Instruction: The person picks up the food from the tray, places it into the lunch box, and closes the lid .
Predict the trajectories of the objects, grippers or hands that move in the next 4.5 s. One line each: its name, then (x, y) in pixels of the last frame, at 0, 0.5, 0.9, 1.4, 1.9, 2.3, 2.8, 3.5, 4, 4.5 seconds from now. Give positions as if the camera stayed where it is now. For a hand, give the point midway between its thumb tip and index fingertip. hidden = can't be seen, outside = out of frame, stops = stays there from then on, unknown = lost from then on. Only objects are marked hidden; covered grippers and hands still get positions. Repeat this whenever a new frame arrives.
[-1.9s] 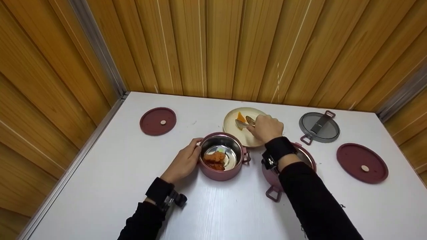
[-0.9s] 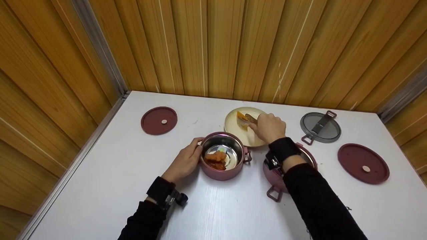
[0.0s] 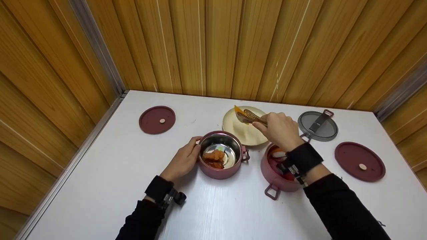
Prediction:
metal tongs: (254, 119) (254, 126) (248, 139) (243, 148) (240, 148) (239, 148) (239, 150) (245, 139) (265, 120) (292, 116)
yellow food wedge: (239, 111) (234, 116) (227, 131) (225, 143) (225, 146) (226, 148) (227, 150) stops
right hand: (260, 127) (259, 134) (253, 148) (250, 156) (251, 159) (249, 158) (250, 159) (251, 148) (270, 125) (297, 123)

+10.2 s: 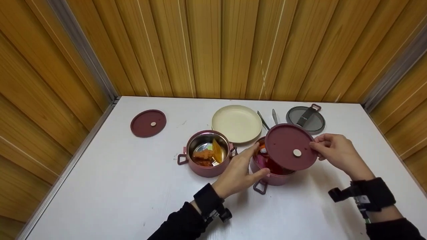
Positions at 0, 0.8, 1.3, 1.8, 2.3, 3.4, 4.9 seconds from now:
large maroon lid: (291, 147) (278, 154) (279, 156) (278, 156) (277, 156) (270, 163) (270, 163)
right hand: (314, 146) (298, 149) (296, 148) (294, 146) (295, 148) (296, 172) (278, 161)

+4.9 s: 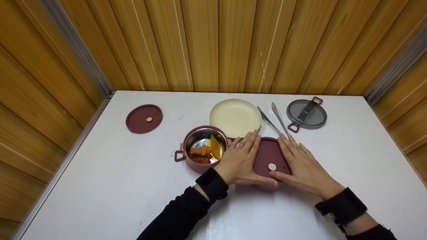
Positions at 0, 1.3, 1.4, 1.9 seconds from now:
left hand: (270, 159) (274, 155) (274, 155) (262, 144)
right hand: (278, 157) (281, 151) (282, 151) (283, 148)

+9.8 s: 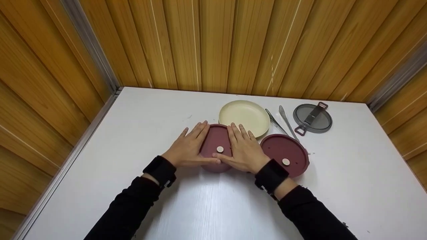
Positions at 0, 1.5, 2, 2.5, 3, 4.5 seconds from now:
small maroon lid: (218, 144) (218, 144) (217, 143) (217, 143) (217, 143) (238, 128)
small pink lunch box container: (217, 151) (217, 151) (217, 150) (217, 150) (217, 150) (237, 137)
left hand: (217, 144) (214, 145) (213, 151) (212, 152) (212, 151) (230, 139)
right hand: (226, 143) (228, 144) (234, 153) (232, 153) (232, 152) (253, 139)

